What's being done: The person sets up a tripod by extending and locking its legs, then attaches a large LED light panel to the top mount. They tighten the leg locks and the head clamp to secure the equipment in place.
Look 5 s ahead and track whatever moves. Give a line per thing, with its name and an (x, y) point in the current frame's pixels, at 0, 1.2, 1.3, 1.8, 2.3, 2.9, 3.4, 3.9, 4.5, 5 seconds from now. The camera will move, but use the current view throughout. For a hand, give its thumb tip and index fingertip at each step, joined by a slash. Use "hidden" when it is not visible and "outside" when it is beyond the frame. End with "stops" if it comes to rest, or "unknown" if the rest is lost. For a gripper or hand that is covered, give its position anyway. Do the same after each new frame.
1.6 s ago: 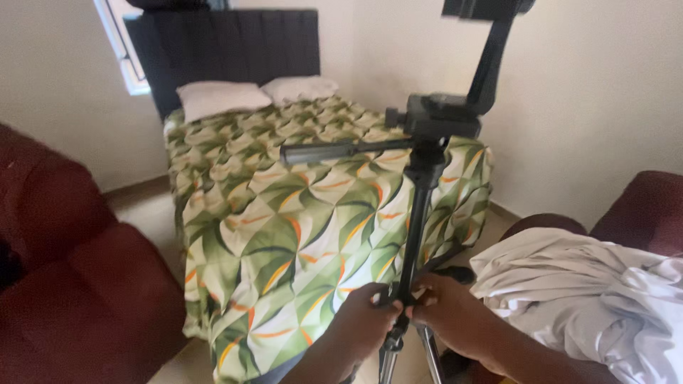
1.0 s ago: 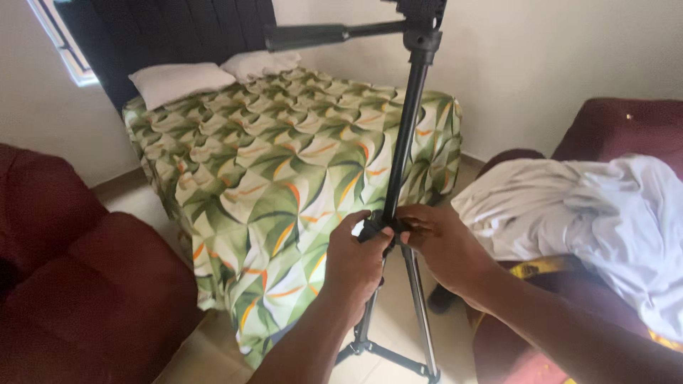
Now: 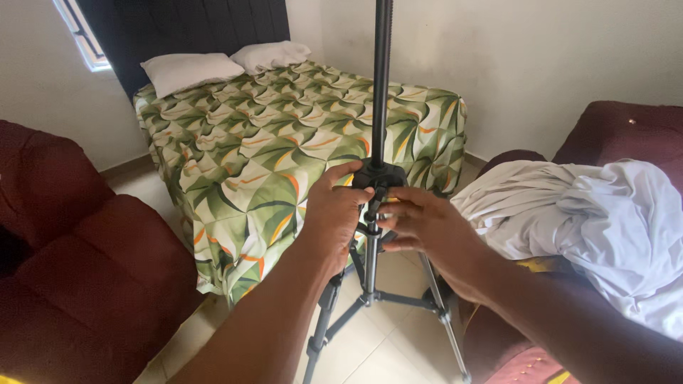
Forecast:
black camera tripod: (379, 178) (334, 144) (320, 145) (203, 158) (114, 190) (68, 204) (40, 260) outside outside outside
left hand: (371, 192)/(364, 166) (324, 150)/(319, 134) (305, 151)/(299, 138) (181, 156)/(178, 156) (63, 186)/(72, 186) (12, 202)/(16, 201) outside outside outside outside
right hand: (396, 221)/(387, 196) (412, 312)/(430, 327) (436, 321)/(443, 325) (387, 335)/(385, 310) (346, 333)/(336, 316) (317, 346)/(328, 333) (323, 353)/(323, 342) (355, 358)/(365, 355) (345, 369)/(347, 361) (338, 375)/(349, 373)

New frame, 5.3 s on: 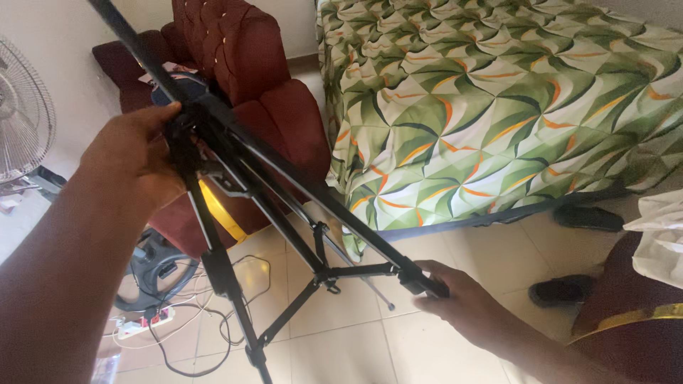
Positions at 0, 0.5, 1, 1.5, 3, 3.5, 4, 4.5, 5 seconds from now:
black camera tripod: (200, 117) (189, 137) (182, 123) (153, 94) (136, 89) (127, 80) (111, 104) (142, 165) (136, 189)
left hand: (165, 106)/(178, 113) (155, 125)/(175, 129) (151, 110)/(163, 114) (118, 79)/(123, 90) (102, 74)/(126, 75) (87, 72)/(108, 77) (88, 85)/(105, 81) (110, 173)/(122, 168) (103, 207)/(130, 197)
right hand: (415, 299)/(412, 288) (430, 312)/(430, 307) (415, 284)/(420, 297) (400, 277)/(401, 251) (414, 263)/(442, 288) (425, 271)/(430, 283) (426, 244)/(433, 250) (445, 227)/(437, 211) (446, 202)/(423, 174)

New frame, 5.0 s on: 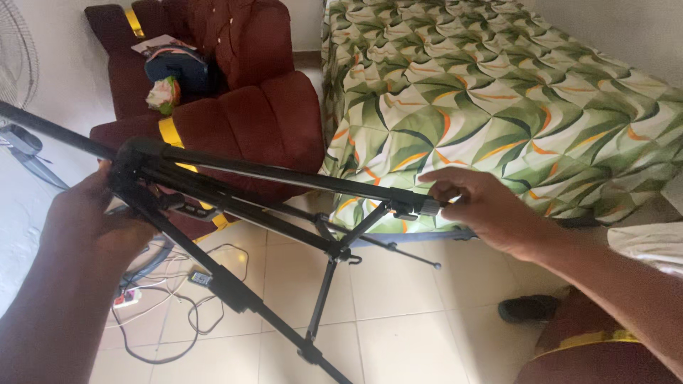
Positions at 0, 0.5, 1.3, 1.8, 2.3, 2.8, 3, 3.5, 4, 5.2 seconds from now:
black camera tripod: (134, 163) (136, 202) (151, 212) (156, 213) (161, 199) (170, 191) (174, 189) (217, 156) (254, 113) (202, 138)
left hand: (95, 178)/(123, 171) (108, 214)/(133, 202) (125, 216)/(146, 208) (130, 220)/(151, 215) (133, 210)/(153, 202) (140, 199)/(161, 190) (149, 191)/(167, 181) (187, 157)/(195, 155) (233, 126)/(220, 109) (256, 165)/(249, 161)
right hand: (441, 214)/(421, 184) (536, 177)/(514, 190) (436, 214)/(420, 218) (423, 236)/(417, 212) (410, 268)/(413, 207) (433, 221)/(430, 235) (434, 213)/(434, 229) (434, 209)/(436, 217) (340, 303)/(347, 266) (378, 310)/(385, 307)

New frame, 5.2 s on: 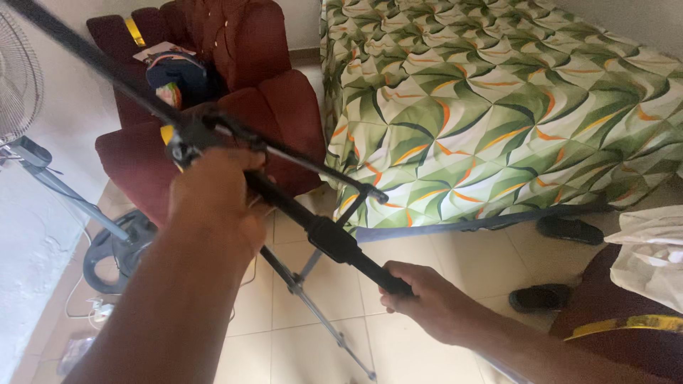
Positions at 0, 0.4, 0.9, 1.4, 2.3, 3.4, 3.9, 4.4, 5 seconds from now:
black camera tripod: (200, 137) (170, 134) (100, 127) (40, 160) outside outside outside outside outside
left hand: (254, 161)/(247, 158) (195, 149)/(199, 159) (156, 141)/(142, 149) (98, 169)/(92, 176) (26, 312)/outside outside outside outside outside
right hand: (382, 302)/(390, 299) (379, 297)/(376, 271) (365, 286)/(379, 256) (347, 271)/(363, 248) (376, 296)/(349, 271) (392, 260)/(392, 246) (442, 226)/(444, 222) (378, 256)/(364, 242) (421, 213)/(431, 210)

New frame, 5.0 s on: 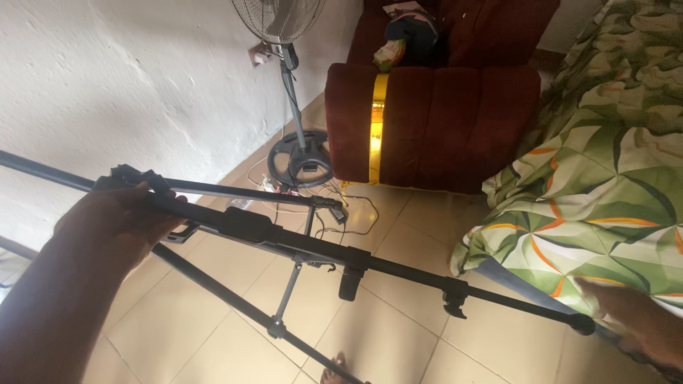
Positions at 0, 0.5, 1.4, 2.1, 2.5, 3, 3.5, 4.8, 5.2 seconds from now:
black camera tripod: (132, 183) (159, 174) (161, 167) (163, 160) (163, 152) (160, 158) (153, 156) (168, 83) (224, 99)
left hand: (138, 184)/(147, 181) (170, 178)/(173, 173) (169, 176)/(176, 175) (178, 165)/(181, 160) (180, 159)/(183, 158) (175, 163)/(179, 162) (174, 163)/(178, 160) (183, 98)/(201, 120) (170, 94)/(224, 135)
right hand: (582, 279)/(596, 285) (447, 254)/(424, 273) (393, 301)/(379, 281) (378, 275)/(399, 255) (386, 275)/(404, 247) (387, 274)/(407, 255) (378, 268)/(384, 278) (378, 159)/(383, 123) (318, 196)/(312, 184)

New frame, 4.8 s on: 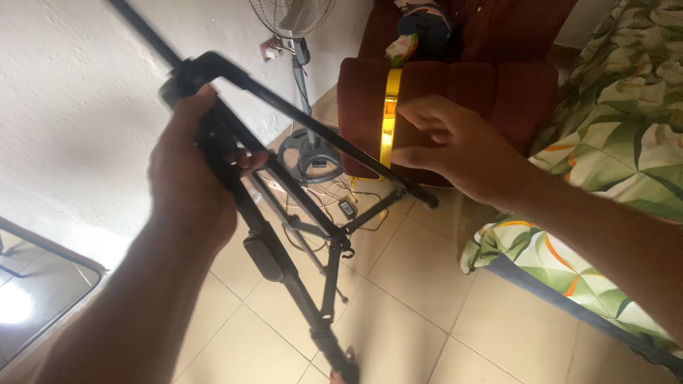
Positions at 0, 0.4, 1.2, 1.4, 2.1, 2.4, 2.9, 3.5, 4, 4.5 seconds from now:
black camera tripod: (194, 79) (249, 95) (291, 121) (285, 134) (155, 161) (125, 168) (145, 183) (193, 172) (190, 161) (156, 157)
left hand: (209, 94)/(225, 115) (198, 89)/(247, 131) (301, 66)/(272, 94) (237, 87)/(233, 110) (125, 109)/(145, 130) (94, 113)/(104, 134) (126, 154)/(132, 156) (190, 154)/(161, 166) (184, 141)/(154, 152) (150, 136)/(127, 152)
right hand: (397, 158)/(402, 122) (337, 194)/(330, 182) (284, 206)/(286, 200) (286, 221)/(279, 207) (459, 265)/(463, 239) (445, 274)/(439, 249) (412, 281)/(398, 264) (407, 271)/(410, 257) (399, 285)/(411, 268) (483, 298)/(476, 263)

